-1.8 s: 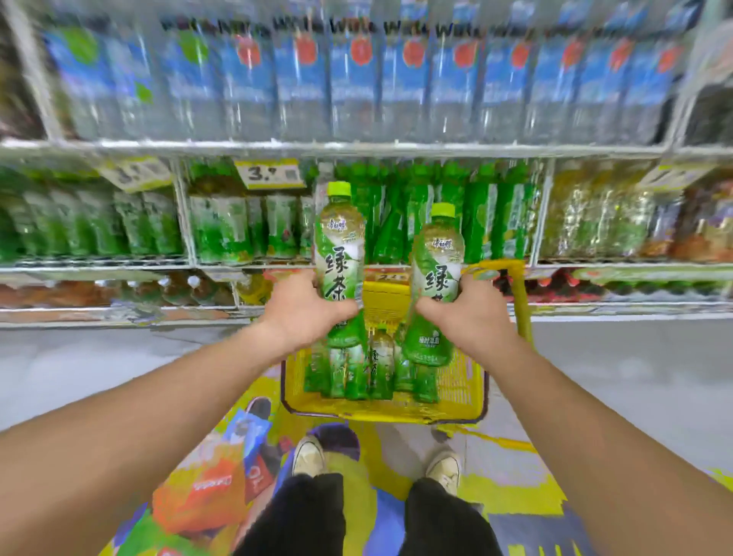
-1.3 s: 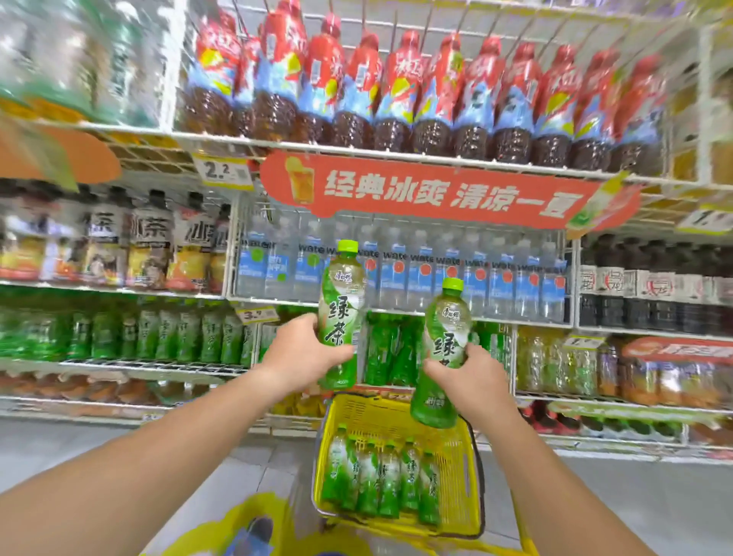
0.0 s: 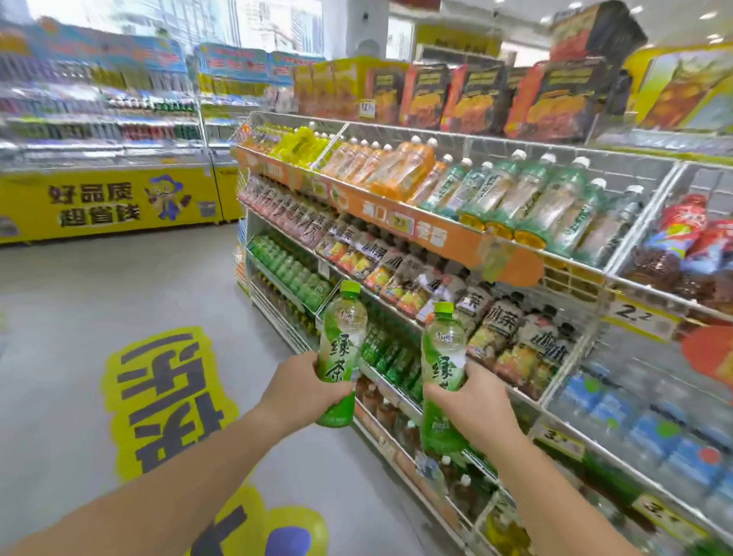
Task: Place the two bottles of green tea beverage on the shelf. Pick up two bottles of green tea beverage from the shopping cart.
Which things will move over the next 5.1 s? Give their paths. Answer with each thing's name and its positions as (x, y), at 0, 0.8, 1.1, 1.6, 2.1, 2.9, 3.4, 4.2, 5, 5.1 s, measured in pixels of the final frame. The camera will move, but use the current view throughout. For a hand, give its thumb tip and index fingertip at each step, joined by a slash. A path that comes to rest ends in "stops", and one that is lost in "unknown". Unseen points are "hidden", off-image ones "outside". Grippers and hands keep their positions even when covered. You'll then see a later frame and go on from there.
green tea bottle with lime cap: (341, 353) (327, 294) (344, 311) (388, 337) (404, 347) (407, 353) (403, 348) (403, 348) hidden hidden
green tea bottle with lime cap: (443, 376) (369, 316) (376, 335) (410, 368) (422, 367) (422, 370) (423, 372) (423, 372) hidden hidden
left hand: (352, 385)/(336, 381) (334, 338)/(330, 335) (343, 353)/(340, 349) (392, 369)/(389, 368) (411, 374)/(405, 370) (412, 378)/(407, 373) (400, 382)/(405, 367) (367, 348)/(383, 335) (417, 390)/(465, 362) (435, 421)/(488, 390)
right hand: (425, 384)/(444, 382) (364, 328)/(376, 332) (372, 350)/(380, 353) (405, 374)/(421, 384) (422, 376)/(428, 381) (420, 378)/(430, 382) (411, 386)/(435, 388) (382, 359)/(417, 359) (427, 434)/(503, 447) (444, 467)/(532, 490)

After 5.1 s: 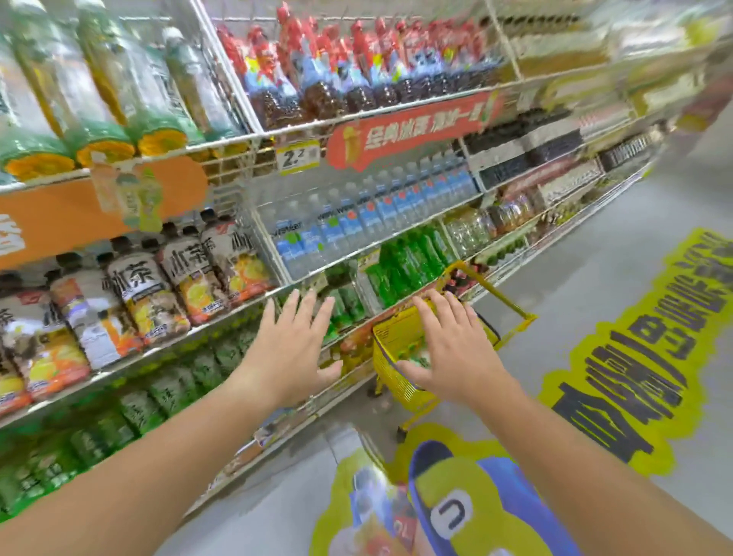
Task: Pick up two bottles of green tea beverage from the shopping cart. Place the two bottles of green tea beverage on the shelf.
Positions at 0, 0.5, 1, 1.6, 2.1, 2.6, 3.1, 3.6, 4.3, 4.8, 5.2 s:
green tea bottle with lime cap: hidden (416, 371) (416, 371) (416, 371) (416, 371) (416, 371) (416, 371) (416, 369) (423, 357) (424, 325) (436, 279)
green tea bottle with lime cap: hidden (435, 356) (435, 356) (435, 356) (435, 356) (435, 356) (435, 356) (433, 354) (440, 348) (444, 312) (462, 264)
left hand: (345, 358)/(330, 292) (472, 298)/(453, 243) (489, 238)/(464, 207) (473, 234)/(448, 212) (462, 300)/(430, 294) (440, 351)/(414, 339) (434, 366)/(412, 367) (430, 373)/(408, 371) (437, 362)/(420, 359) (438, 331)/(417, 323) (456, 284)/(428, 280)
right hand: (396, 361)/(418, 297) (507, 307)/(524, 254) (528, 236)/(535, 200) (488, 224)/(481, 197) (478, 294)/(460, 275) (456, 343)/(444, 326) (438, 357)/(440, 347) (433, 359)/(439, 353) (443, 353)/(443, 347) (447, 319)/(446, 309) (470, 273)/(468, 264)

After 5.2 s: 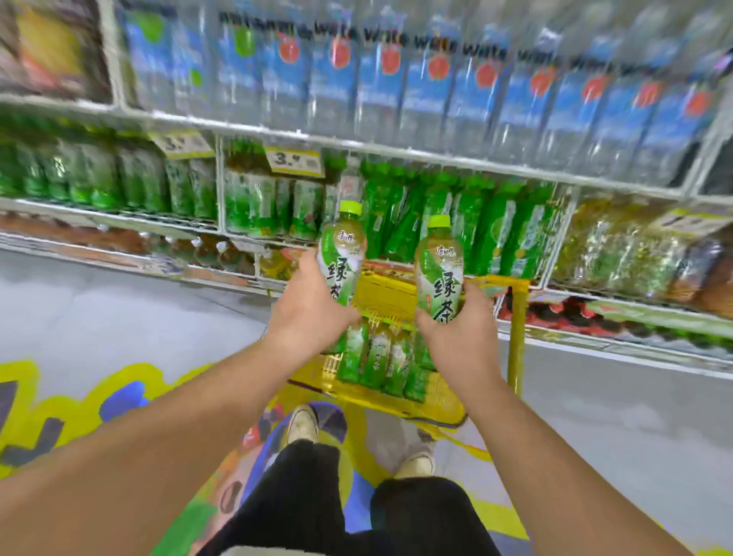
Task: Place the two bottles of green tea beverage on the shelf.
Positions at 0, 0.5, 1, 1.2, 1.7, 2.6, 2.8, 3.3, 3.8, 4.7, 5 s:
green tea bottle with lime cap: (340, 273) (142, 215) outside outside hidden outside outside outside (83, 160) (85, 162) (72, 161)
green tea bottle with lime cap: (439, 289) (366, 198) outside outside outside outside outside (23, 184) (145, 169) (143, 172) (129, 170)
left hand: (357, 309)/(323, 263) (225, 268)/(139, 192) outside outside unknown
right hand: (419, 316)/(437, 299) (333, 238)/(378, 209) outside outside outside outside outside (38, 200)/(46, 191) (138, 176)/(171, 167) (141, 194)/(169, 178) (130, 205)/(155, 180)

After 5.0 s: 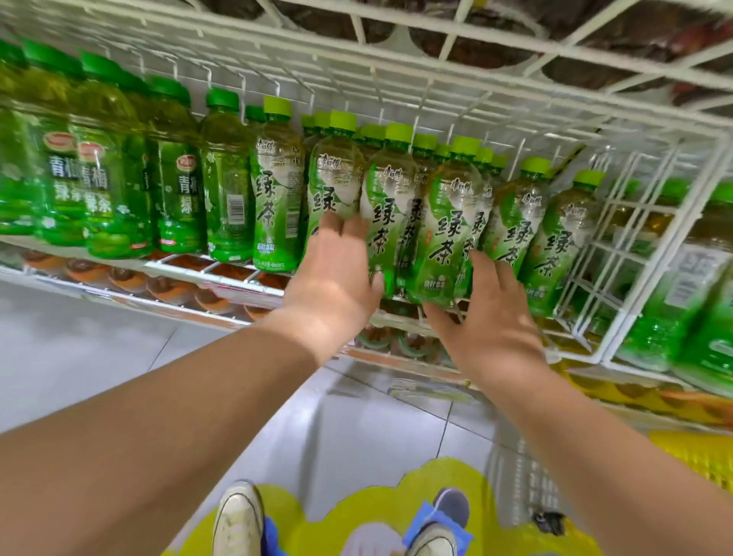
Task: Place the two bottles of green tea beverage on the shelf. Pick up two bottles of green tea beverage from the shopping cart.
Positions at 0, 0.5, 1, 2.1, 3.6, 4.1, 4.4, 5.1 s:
green tea bottle with lime cap: hidden hidden hidden (725, 527) (725, 527) (725, 527) (725, 527) (702, 529)
left hand: (381, 273)/(360, 220) (333, 443)/(345, 280) unknown
right hand: (424, 298)/(473, 243) (466, 409)/(539, 299) unknown

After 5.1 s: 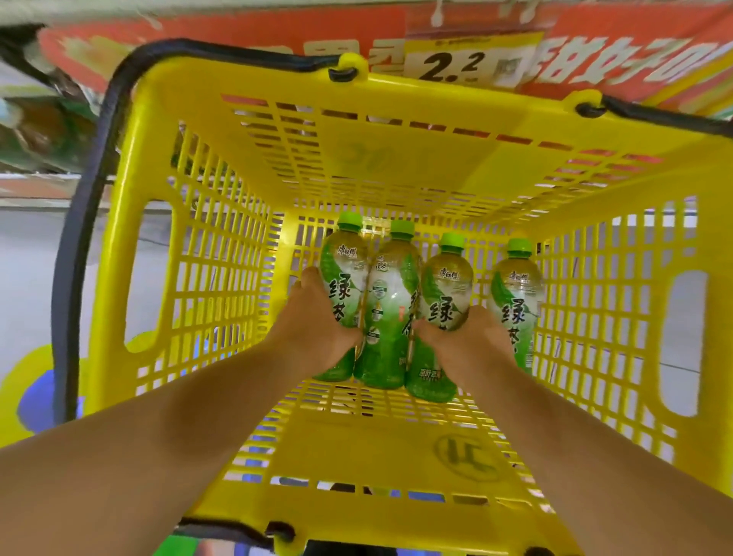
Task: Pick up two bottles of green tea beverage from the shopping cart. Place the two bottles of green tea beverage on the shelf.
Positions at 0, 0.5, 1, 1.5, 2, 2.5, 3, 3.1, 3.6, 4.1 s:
green tea bottle with lime cap: (340, 295) (361, 303) hidden hidden hidden hidden hidden hidden hidden hidden
green tea bottle with lime cap: (440, 316) (496, 321) hidden hidden hidden hidden hidden hidden hidden hidden
left hand: (362, 336)/(323, 283) (387, 352)/(345, 294) unknown
right hand: (414, 318)/(450, 321) (467, 324)/(490, 325) unknown

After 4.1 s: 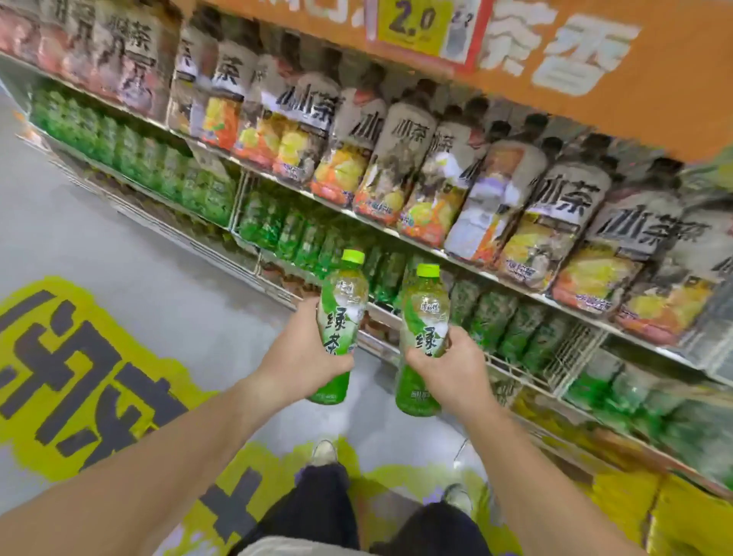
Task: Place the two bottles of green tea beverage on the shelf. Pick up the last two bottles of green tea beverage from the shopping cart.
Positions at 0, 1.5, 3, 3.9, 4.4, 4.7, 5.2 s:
green tea bottle with lime cap: (338, 326) (524, 328) (523, 331) hidden hidden hidden hidden
green tea bottle with lime cap: (423, 339) (552, 341) (546, 342) hidden hidden hidden hidden
left hand: (350, 361)/(335, 319) (522, 344)/(512, 327) (495, 386)/(498, 335) (579, 509)/(623, 415) outside outside outside
right hand: (405, 351)/(423, 341) (543, 339)/(554, 343) (509, 390)/(543, 361) outside outside outside unknown

